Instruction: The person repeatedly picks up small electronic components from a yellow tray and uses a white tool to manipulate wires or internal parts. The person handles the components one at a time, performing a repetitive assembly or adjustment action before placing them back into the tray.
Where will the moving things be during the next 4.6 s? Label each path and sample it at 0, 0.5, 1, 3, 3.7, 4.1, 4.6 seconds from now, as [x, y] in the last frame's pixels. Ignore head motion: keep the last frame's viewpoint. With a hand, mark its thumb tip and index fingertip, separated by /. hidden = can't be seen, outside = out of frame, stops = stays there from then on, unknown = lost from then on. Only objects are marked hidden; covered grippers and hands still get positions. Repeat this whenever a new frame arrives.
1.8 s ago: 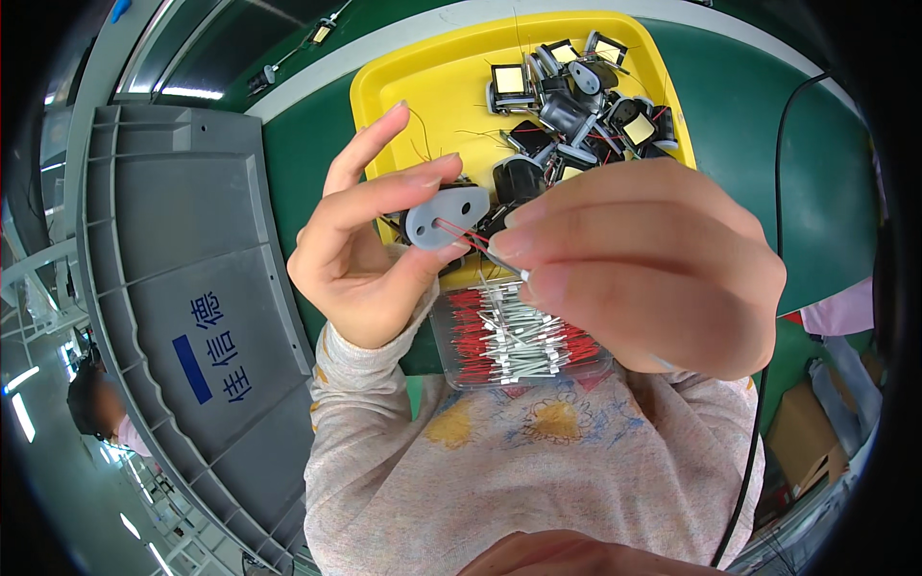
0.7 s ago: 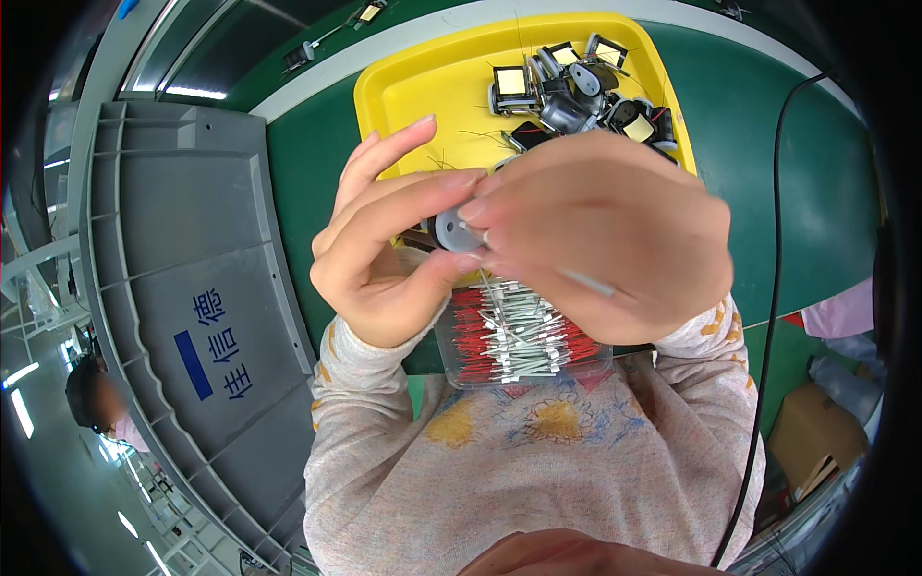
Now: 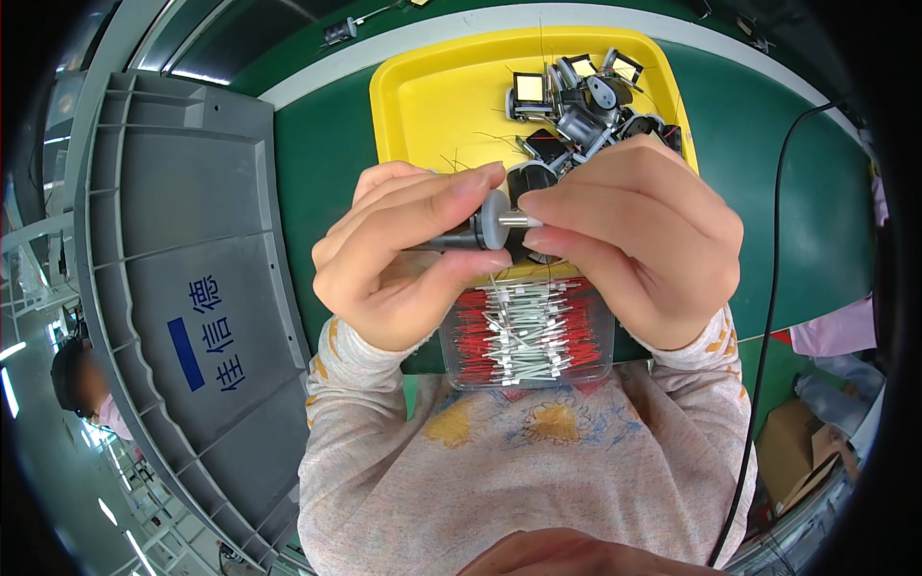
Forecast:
black component with grey cap: [464, 226] [477, 244] [482, 256] [376, 19] hidden hidden hidden
white rod with red wires: [533, 220] [517, 245] [511, 255] [400, 5] hidden hidden hidden
black component with grey cap: [527, 95] [527, 95] [527, 95] [527, 95] [508, 139] [488, 174] [437, 267]
left hand: [507, 255]/[468, 184] [505, 270]/[478, 204] [513, 296]/[487, 225] [373, 15]/[370, 12] [506, 118]/[498, 101] [489, 87]/[490, 65] [464, 152]/[472, 109]
right hand: [551, 234]/[546, 200] [544, 248]/[533, 230] [540, 261]/[530, 240] [681, 160]/[680, 104] [677, 247]/[676, 206] [542, 337]/[530, 323] [504, 318]/[518, 300]

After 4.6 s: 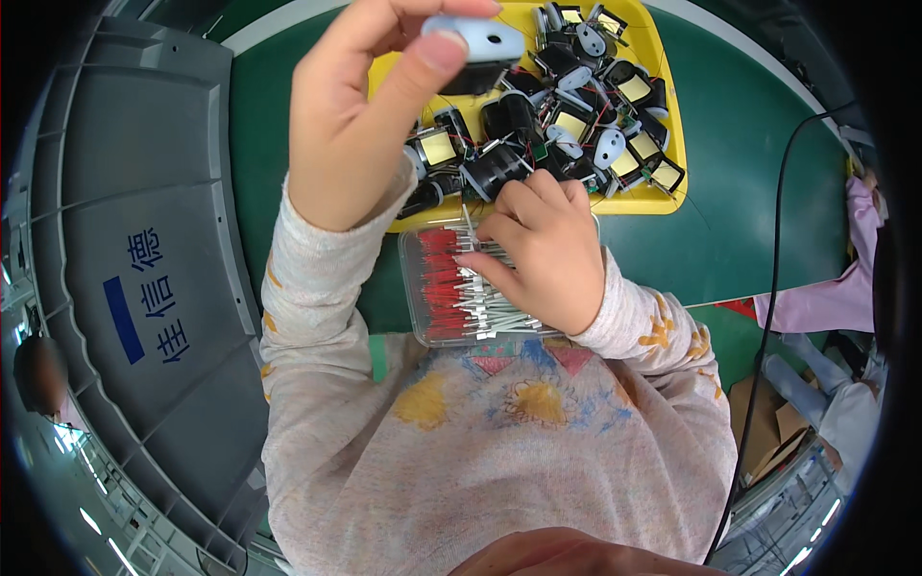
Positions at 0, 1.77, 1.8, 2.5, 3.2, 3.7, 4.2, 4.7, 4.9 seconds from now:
black component with grey cap: [474, 53] [468, 51] [472, 44] outside outside outside outside outside outside
white rod with red wires: hidden [666, 35] [695, 35] [672, 58] [690, 101] [654, 182] [638, 182] [630, 178] [606, 184]
left hand: [462, 38]/[470, 6] [504, 217]/[515, 115] [501, 212]/[514, 112] [497, 147]/[486, 74] [500, 143]/[471, 74] [482, 134]/[453, 68] [476, 132]/[451, 67] [474, 131]/[448, 66] [469, 134]/[449, 70]
right hand: [479, 262]/[496, 240] [645, 48]/[673, 13] [670, 43]/[697, 11] [649, 70]/[677, 35] [635, 104]/[705, 71] [571, 180]/[691, 119] [570, 179]/[667, 116] [558, 179]/[672, 118] [553, 179]/[633, 134]

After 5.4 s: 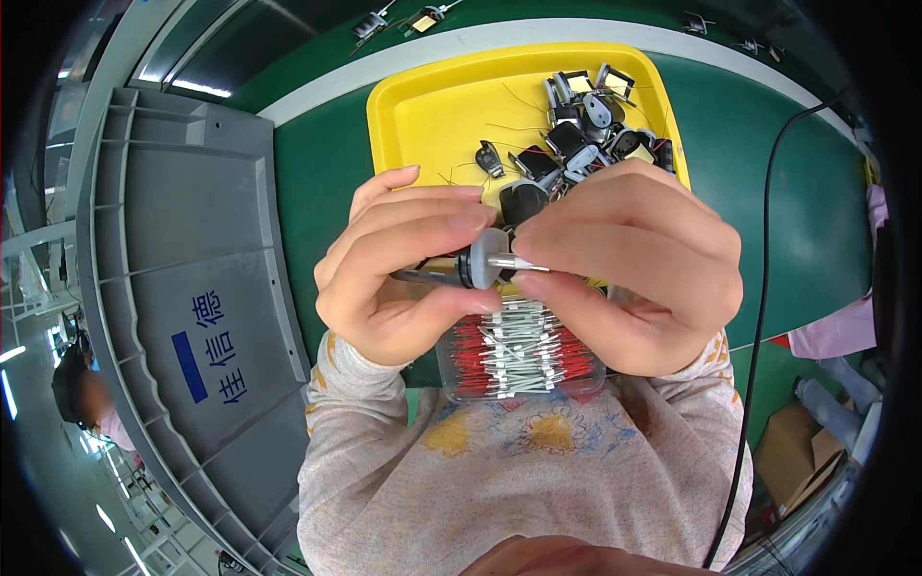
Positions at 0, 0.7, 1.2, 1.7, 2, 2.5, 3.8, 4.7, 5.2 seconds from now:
black component with grey cap: [458, 264] [467, 284] [464, 214] [473, 185] [476, 164] [493, 218] [498, 200] [500, 190] [475, 184]
white rod with red wires: [530, 265] [505, 284] [527, 199] [550, 168] [472, 94] [504, 132] [447, 144] [428, 160] [406, 125]
left hand: [507, 300]/[467, 222] [505, 323]/[473, 256] [493, 244]/[474, 173] [502, 210]/[487, 149] [464, 166]/[450, 120] [459, 209]/[447, 180] [446, 192]/[489, 152] [457, 209]/[486, 129] [456, 198]/[442, 126]
right hand: [542, 270]/[541, 239] [543, 291]/[518, 275] [545, 209]/[540, 186] [532, 181]/[530, 157] [502, 179]/[498, 115] [505, 232]/[478, 138] [496, 225]/[482, 143] [493, 236]/[492, 146] [523, 211]/[482, 135]

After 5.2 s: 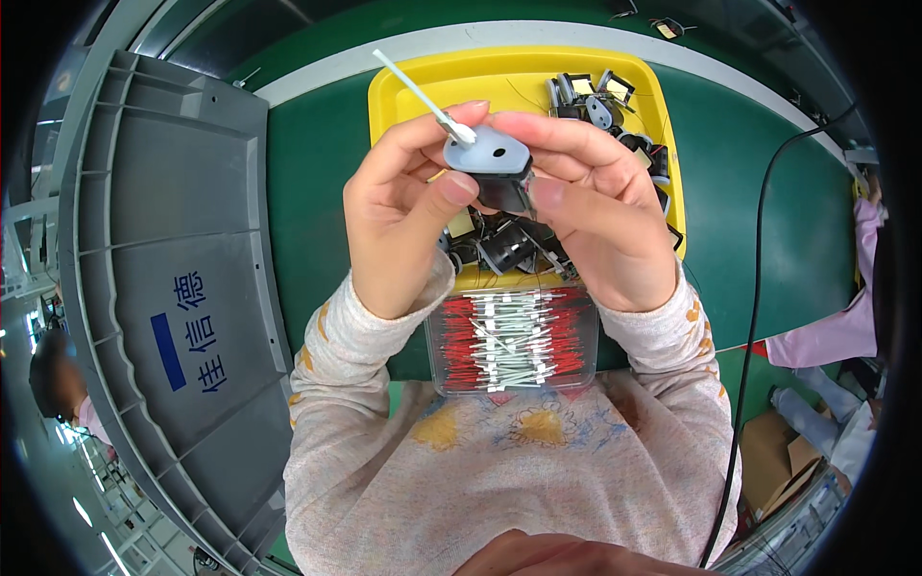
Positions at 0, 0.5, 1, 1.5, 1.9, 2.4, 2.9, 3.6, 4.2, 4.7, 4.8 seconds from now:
black component with grey cap: [491, 167] [498, 181] [487, 156] [476, 170] [470, 170] [478, 182] outside hidden hidden hidden hidden
white rod with red wires: [428, 102] [432, 120] [415, 89] [403, 117] [529, 178] [564, 158] outside hidden hidden hidden hidden
black component with grey cap: [486, 143] [486, 143] [486, 143] [486, 143] [486, 143] [486, 143] [486, 143] [500, 160] [483, 193] [417, 317] [399, 319]
left hand: [471, 179]/[460, 108] [485, 201]/[469, 139] [473, 171]/[454, 93] [502, 206]/[469, 108] [486, 188]/[471, 126] [504, 215]/[489, 129] [475, 1]/[476, 3] [454, 161]/[491, 156] [509, 150]/[466, 101] [476, 228]/[456, 150] [470, 227]/[453, 142]
right hand: [539, 195]/[503, 119] [542, 207]/[510, 134] [518, 207]/[499, 112] [508, 213]/[482, 148] [533, 190]/[529, 116] [534, 174]/[537, 148] [664, 116]/[680, 49] [690, 201]/[687, 133] [489, 337]/[492, 325] [479, 347]/[472, 336] [488, 365]/[483, 352]

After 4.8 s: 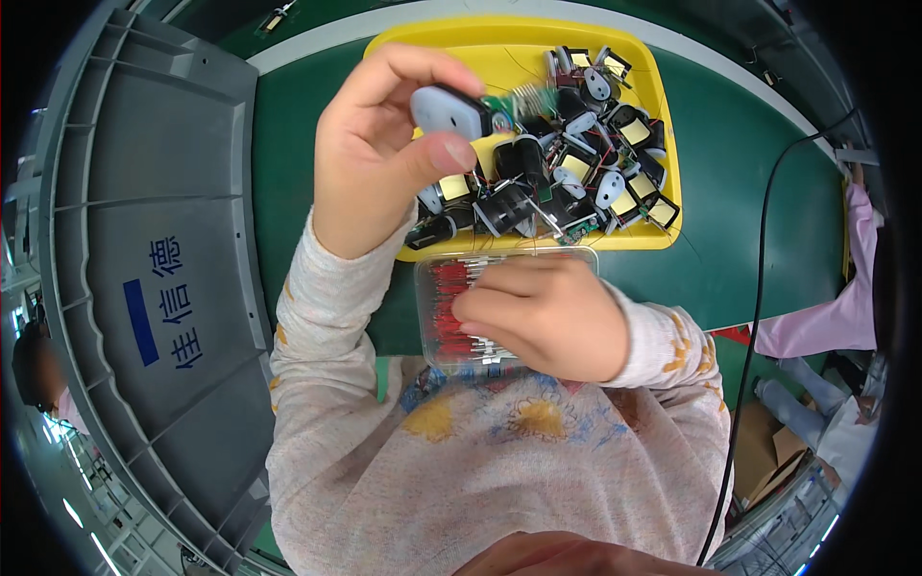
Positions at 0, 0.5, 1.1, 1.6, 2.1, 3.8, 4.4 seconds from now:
black component with grey cap: [458, 115] [435, 44] [459, 88] [473, 106] [441, 55] [507, 191] [506, 179]
white rod with red wires: hidden [660, 132] [624, 114] [739, 122] [664, 39] [583, 116] [577, 114]
left hand: [477, 160]/[460, 78] [437, 116]/[471, 73] [514, 186]/[509, 62] [503, 198]/[525, 75] [498, 171]/[478, 48] [519, 287]/[530, 195] [518, 265]/[541, 191]
right hand: [484, 333]/[480, 317] [666, 153]/[608, 81] [646, 106]/[592, 63] [761, 125]/[722, 56] [685, 63]/[659, 9] [565, 146]/[557, 120] [556, 143]/[551, 119]

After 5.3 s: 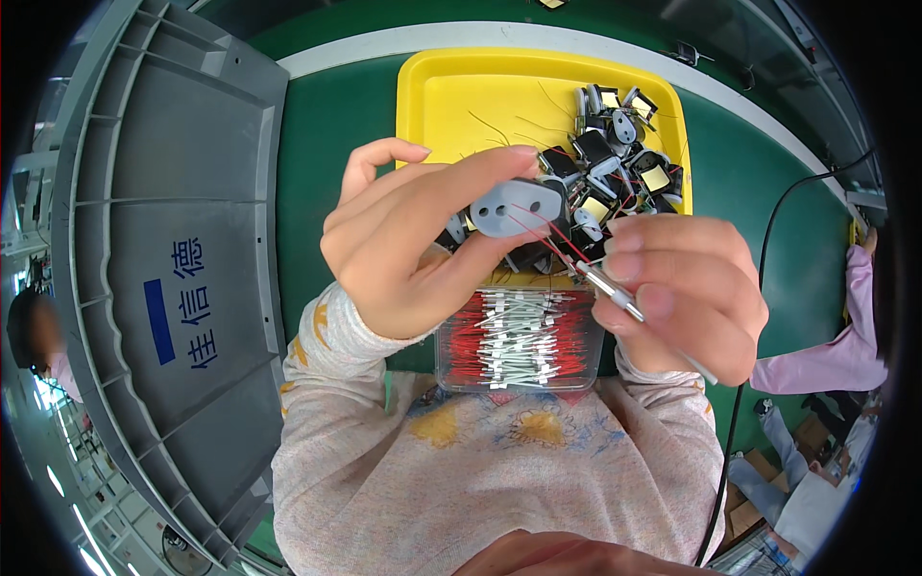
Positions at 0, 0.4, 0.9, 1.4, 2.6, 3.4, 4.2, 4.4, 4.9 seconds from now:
black component with grey cap: [516, 209] [511, 204] [509, 208] [498, 205] [494, 198] [491, 191] [491, 189] [496, 195] [497, 230]
white rod with red wires: [635, 310] [612, 301] [606, 305] [583, 311] [572, 275] [563, 256] [553, 250] [541, 255] [592, 228]
left hand: [498, 221]/[499, 158] [489, 208]/[495, 151] [486, 210]/[495, 151] [483, 206]/[498, 149] [490, 199]/[502, 141] [484, 192]/[490, 135] [476, 191]/[484, 133] [478, 202]/[496, 145] [545, 277]/[520, 179]
right hand: [574, 300]/[655, 291] [570, 302]/[654, 295] [569, 307]/[640, 303] [562, 309]/[625, 312] [556, 271]/[605, 267] [558, 268]/[601, 258] [554, 263]/[597, 252] [545, 270]/[577, 250] [588, 241]/[603, 210]

